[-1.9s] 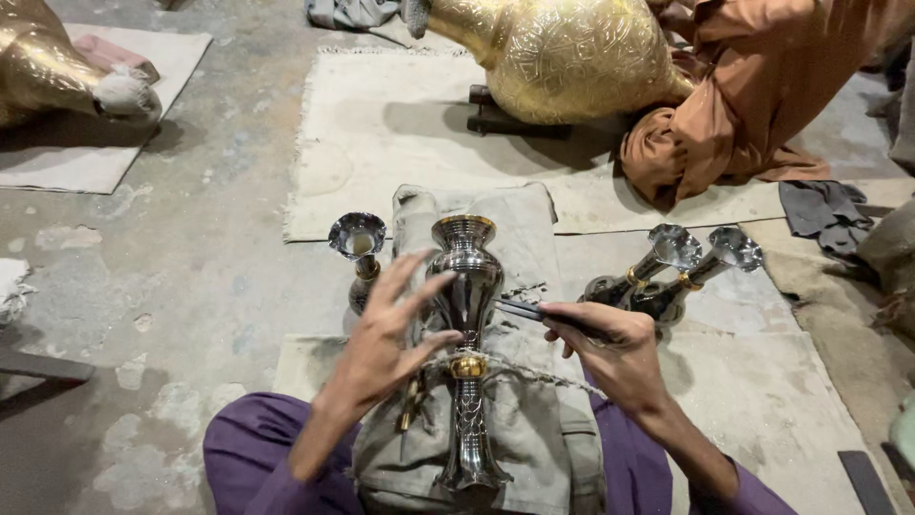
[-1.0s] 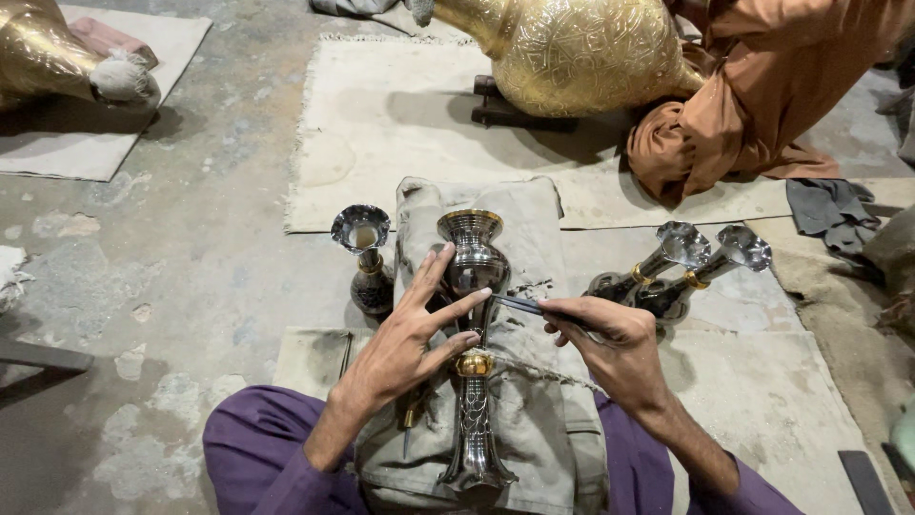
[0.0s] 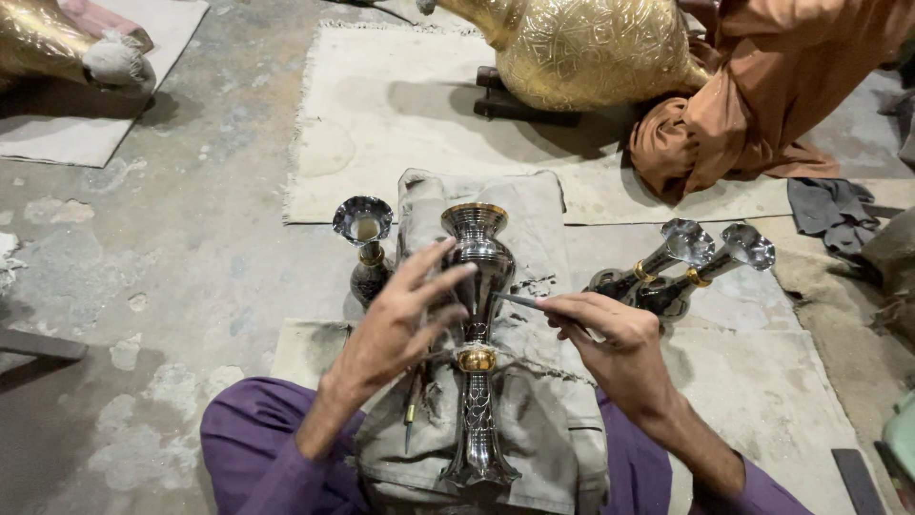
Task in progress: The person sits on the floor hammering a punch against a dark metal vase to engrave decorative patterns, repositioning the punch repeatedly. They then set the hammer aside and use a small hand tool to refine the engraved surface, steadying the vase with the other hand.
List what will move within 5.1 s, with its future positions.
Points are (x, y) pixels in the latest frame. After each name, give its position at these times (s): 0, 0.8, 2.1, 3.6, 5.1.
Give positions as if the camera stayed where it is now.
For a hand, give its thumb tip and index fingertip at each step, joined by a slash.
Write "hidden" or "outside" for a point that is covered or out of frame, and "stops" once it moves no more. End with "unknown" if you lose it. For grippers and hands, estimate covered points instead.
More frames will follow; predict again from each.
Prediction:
dark metal vase with gold band: (476, 323) (484, 323) (494, 317) stops
black metal divider compass: (550, 308) hidden hidden (529, 292) hidden
left hand: (464, 313)/(470, 271) (482, 306)/(512, 286) (484, 206)/(483, 204) (473, 204)/(480, 194) (436, 272)/(437, 258)
right hand: (562, 324)/(543, 296) (549, 328)/(520, 296) (519, 298)/(517, 298) (532, 308)/(525, 292) (535, 320)/(521, 299)

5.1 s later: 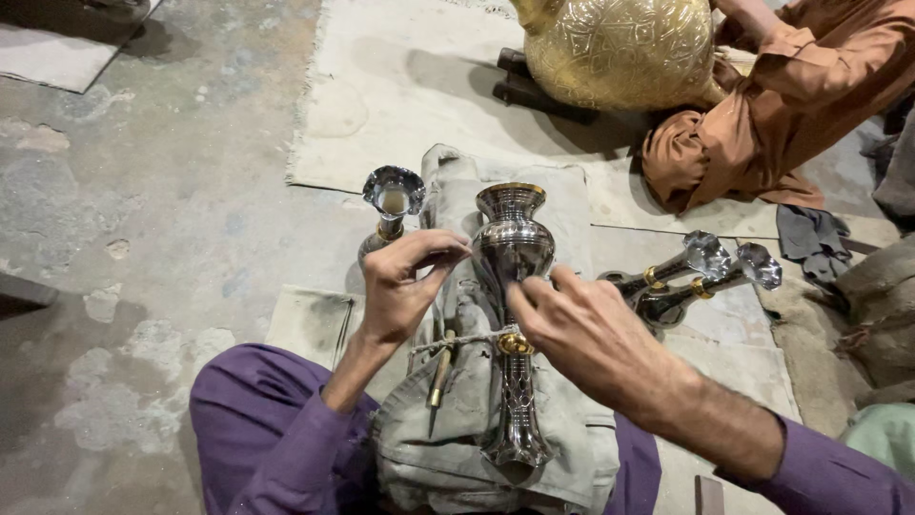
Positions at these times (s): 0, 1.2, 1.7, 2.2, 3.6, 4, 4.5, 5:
left hand: (459, 255)/(463, 241) (492, 284)/(506, 266) (494, 282)/(498, 282) (490, 290)/(493, 292) (534, 193)/(523, 192) stops
right hand: (552, 314)/(540, 292) (541, 258)/(475, 207) (523, 293)/(469, 228) (468, 276)/(450, 212) (566, 288)/(552, 274) (576, 277)/(558, 276) (559, 333)/(543, 292) (575, 294)/(545, 268)

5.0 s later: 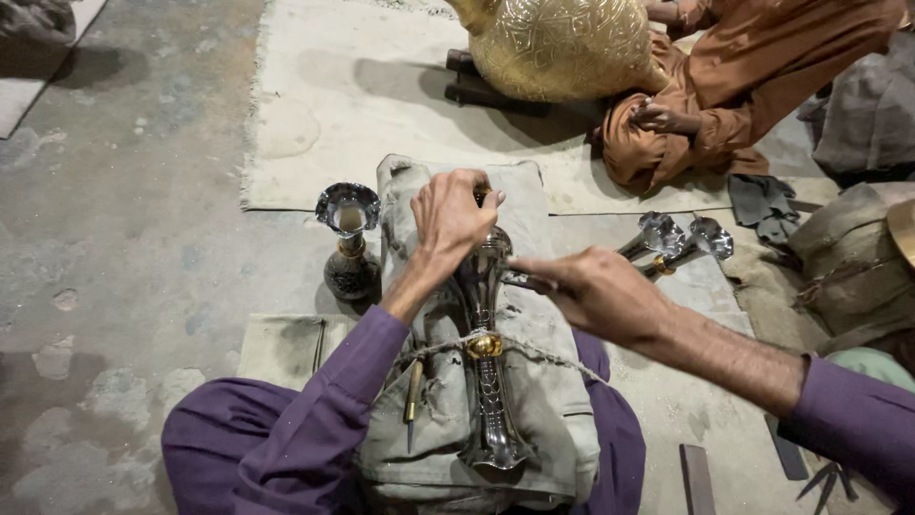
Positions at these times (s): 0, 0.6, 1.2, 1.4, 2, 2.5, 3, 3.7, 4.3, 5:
black metal divider compass: (540, 283) (545, 291) (525, 310) (525, 313) (534, 315) (535, 278) (587, 284) (579, 305) (547, 298) (539, 296)
left hand: (497, 195)/(488, 194) (495, 196)/(482, 195) (490, 195)/(480, 193) (492, 195)/(481, 195) (490, 195)/(479, 196) (489, 194)/(477, 195) (450, 195)/(452, 194) (457, 188)/(458, 178) (471, 308)/(490, 252) (475, 310)/(496, 257)
right hand: (545, 287)/(513, 265) (530, 310)/(524, 272) (519, 313)/(512, 293) (522, 311)/(517, 309) (530, 298)/(517, 316) (519, 289)/(525, 265) (575, 308)/(572, 267) (573, 326)/(572, 279) (542, 320)/(535, 271) (537, 318)/(527, 268)

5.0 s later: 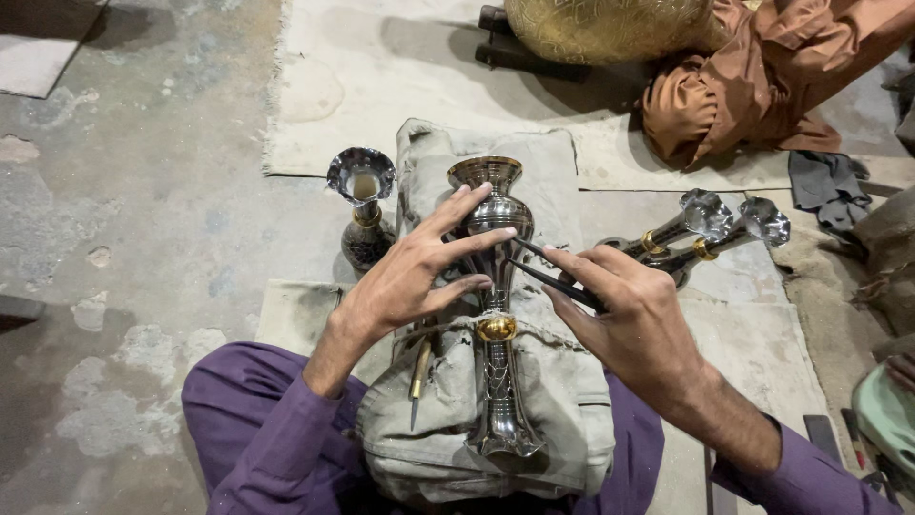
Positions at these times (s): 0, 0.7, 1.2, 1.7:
left hand: (491, 289)/(515, 234) (487, 288)/(501, 203) (492, 290)/(492, 195) (416, 217)/(426, 177)

